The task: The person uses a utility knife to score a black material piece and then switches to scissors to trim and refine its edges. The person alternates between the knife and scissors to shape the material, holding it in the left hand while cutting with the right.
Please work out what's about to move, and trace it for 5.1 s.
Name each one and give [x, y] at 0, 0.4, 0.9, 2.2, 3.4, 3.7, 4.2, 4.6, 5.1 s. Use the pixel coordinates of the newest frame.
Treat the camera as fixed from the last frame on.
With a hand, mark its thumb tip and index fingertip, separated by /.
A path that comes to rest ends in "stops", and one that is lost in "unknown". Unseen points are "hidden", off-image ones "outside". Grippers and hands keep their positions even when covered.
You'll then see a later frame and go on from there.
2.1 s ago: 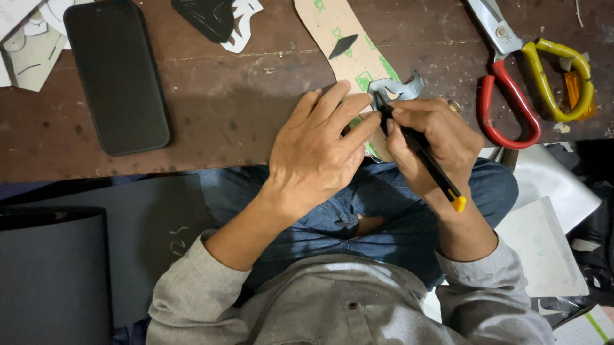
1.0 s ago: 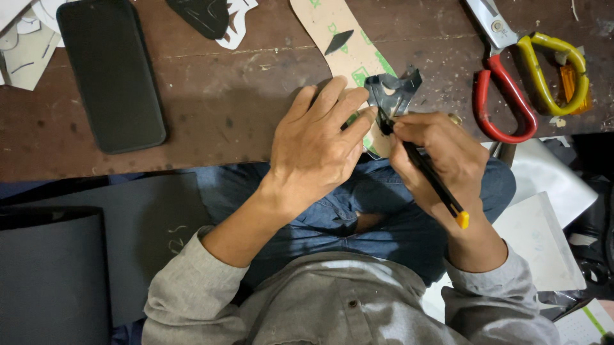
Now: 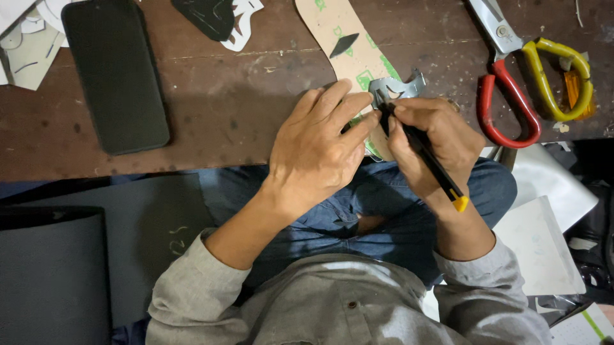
black cut-out material piece: [392, 92] [392, 92] [394, 92] [392, 101] [404, 101] [406, 102] [396, 100] [392, 101] [391, 102]
black and yellow utility knife: [425, 155] [424, 154] [428, 151] [429, 173] [430, 180] [430, 178] [415, 177] stops
left hand: [360, 128]/[374, 112] [360, 127]/[374, 113] [363, 128]/[373, 116] [366, 121]/[370, 112] [385, 105]/[388, 89] [390, 101]/[395, 85] [375, 95]/[381, 85] [376, 92]/[376, 95] [377, 94]/[373, 95]
right hand: [394, 118]/[397, 116] [394, 116]/[396, 118] [392, 116]/[396, 122] [402, 138]/[402, 138] [403, 141]/[401, 146] [402, 138]/[402, 142] [389, 136]/[389, 132] [384, 136]/[388, 133] [383, 135]/[386, 134]

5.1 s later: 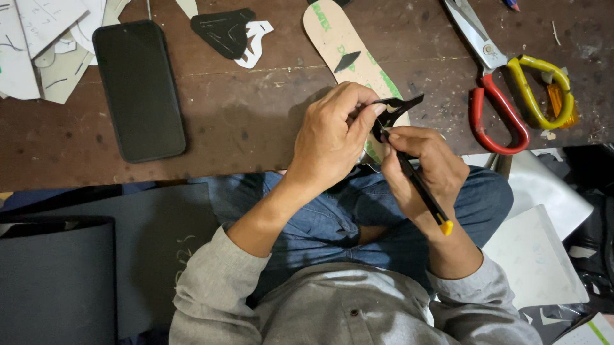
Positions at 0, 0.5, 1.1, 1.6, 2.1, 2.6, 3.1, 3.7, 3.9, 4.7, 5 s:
black and yellow utility knife: [414, 179] [415, 182] [419, 183] [421, 183] [418, 181] [420, 185] [420, 185] [417, 184] [419, 185] [415, 166] [415, 165]
right hand: [384, 141]/[388, 141] [387, 145]/[390, 146] [389, 146]/[392, 145] [391, 145]/[394, 143] [388, 143]/[391, 142] [389, 145]/[392, 144] [392, 147]/[392, 147] [389, 145]/[390, 147] [392, 146]/[392, 150] [386, 129]/[388, 125] [384, 129]/[388, 122]

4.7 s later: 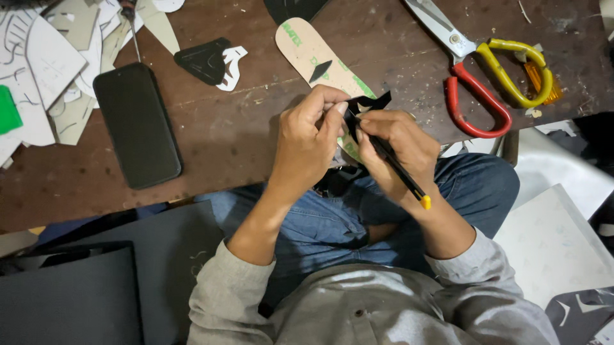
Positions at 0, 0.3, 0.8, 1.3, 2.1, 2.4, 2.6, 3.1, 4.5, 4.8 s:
black cut-out material piece: [363, 105] [364, 105] [365, 106] [362, 111] [358, 112] [359, 110] [359, 109] [356, 110] [330, 74] [324, 62]
black and yellow utility knife: [390, 161] [391, 159] [396, 166] [409, 166] [393, 164] [390, 161] [390, 160] [401, 168] [404, 88] [404, 88]
scissors with red and yellow handles: [470, 59] [470, 59] [470, 59] [470, 59] [470, 59] [470, 59] [470, 59] [470, 59] [469, 57] [502, 75]
left hand: [343, 104]/[350, 104] [342, 105]/[350, 105] [338, 103]/[344, 101] [339, 102]/[342, 101] [338, 105]/[340, 101] [339, 106]/[341, 102] [339, 106]/[342, 102] [332, 101]/[335, 97] [304, 92]/[304, 89] [302, 85]/[298, 79]
right hand: [358, 129]/[359, 125] [358, 129]/[360, 122] [361, 138]/[360, 132] [370, 133]/[375, 125] [359, 132]/[359, 118] [358, 130]/[358, 118] [357, 128]/[357, 119] [365, 139]/[364, 128] [484, 99]/[483, 58] [480, 104]/[516, 57]

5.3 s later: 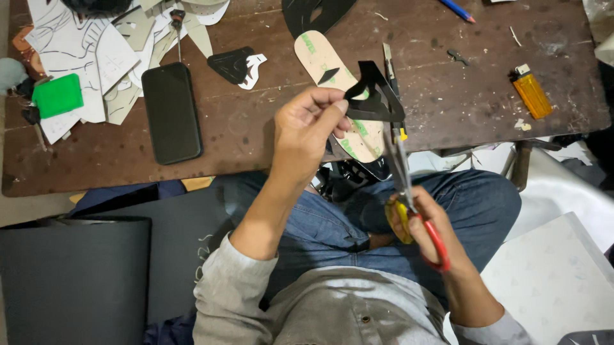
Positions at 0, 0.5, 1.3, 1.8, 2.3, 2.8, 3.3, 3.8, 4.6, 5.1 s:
black cut-out material piece: [374, 98] [389, 120] [394, 138] [391, 143] [390, 144] [397, 132] [399, 122] [389, 117] [393, 125] [393, 119]
scissors with red and yellow handles: [408, 199] [399, 198] [398, 199] [402, 199] [401, 199] [395, 196] [386, 193] stops
left hand: [343, 103]/[345, 95] [361, 118]/[363, 111] [369, 127]/[372, 121] [367, 129]/[372, 123] [366, 131]/[372, 125] [368, 132]/[368, 125] [374, 140]/[372, 135] [369, 129]/[364, 127] [372, 134]/[366, 128] [374, 131]/[369, 128]
right hand: [409, 219]/[389, 200] [401, 219]/[380, 200] [404, 215]/[380, 199] [403, 216]/[382, 197] [397, 216]/[384, 197] [398, 216]/[375, 199] [400, 209]/[363, 197] [399, 214]/[361, 198] [398, 215]/[361, 199] [397, 209]/[363, 200]

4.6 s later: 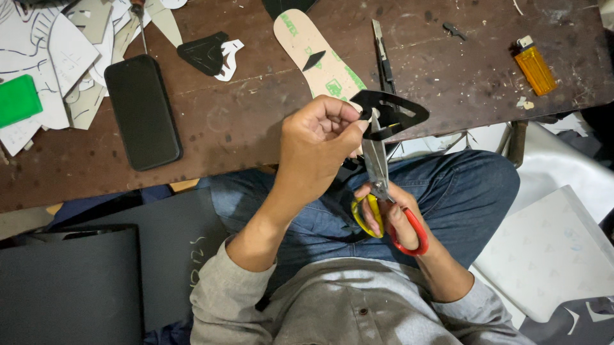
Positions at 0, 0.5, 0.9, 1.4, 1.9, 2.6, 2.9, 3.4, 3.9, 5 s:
black cut-out material piece: [388, 113] [387, 106] [384, 105] [380, 102] [381, 104] [379, 105] [382, 115] [385, 115] [382, 112] [376, 113]
left hand: [364, 125]/[357, 118] [366, 121]/[360, 117] [364, 115]/[354, 100] [362, 112]/[358, 105] [362, 112]/[357, 106] [364, 118]/[358, 107] [365, 125]/[358, 113] [369, 127]/[360, 117] [370, 128]/[363, 121] [368, 121]/[364, 121]

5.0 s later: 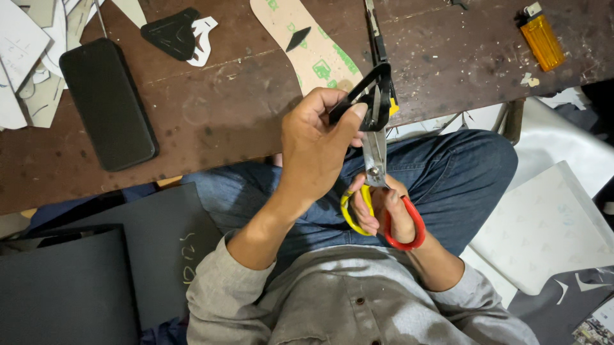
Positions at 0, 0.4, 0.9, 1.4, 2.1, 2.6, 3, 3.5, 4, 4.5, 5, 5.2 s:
black cut-out material piece: [369, 98] [368, 97] [367, 92] [367, 90] [365, 90] [363, 92] [360, 95] [360, 98] [364, 104] [374, 118] [353, 88] [356, 90]
left hand: [361, 107]/[356, 107] [362, 106]/[355, 104] [358, 100]/[353, 97] [361, 103]/[355, 103] [359, 97]/[357, 100] [361, 95]/[359, 96] [357, 97]/[355, 98] [355, 99]/[351, 100] [357, 107]/[354, 105] [365, 122]/[361, 122] [345, 94]/[340, 93] [349, 95]/[345, 93]
right hand: [396, 191]/[351, 187] [395, 192]/[348, 185] [397, 193]/[353, 188] [387, 192]/[350, 186] [384, 193]/[353, 186] [382, 195]/[354, 188] [378, 195]/[353, 190] [375, 197]/[353, 195] [379, 200]/[345, 180] [386, 197]/[345, 172] [376, 202]/[342, 184] [379, 203]/[347, 186]

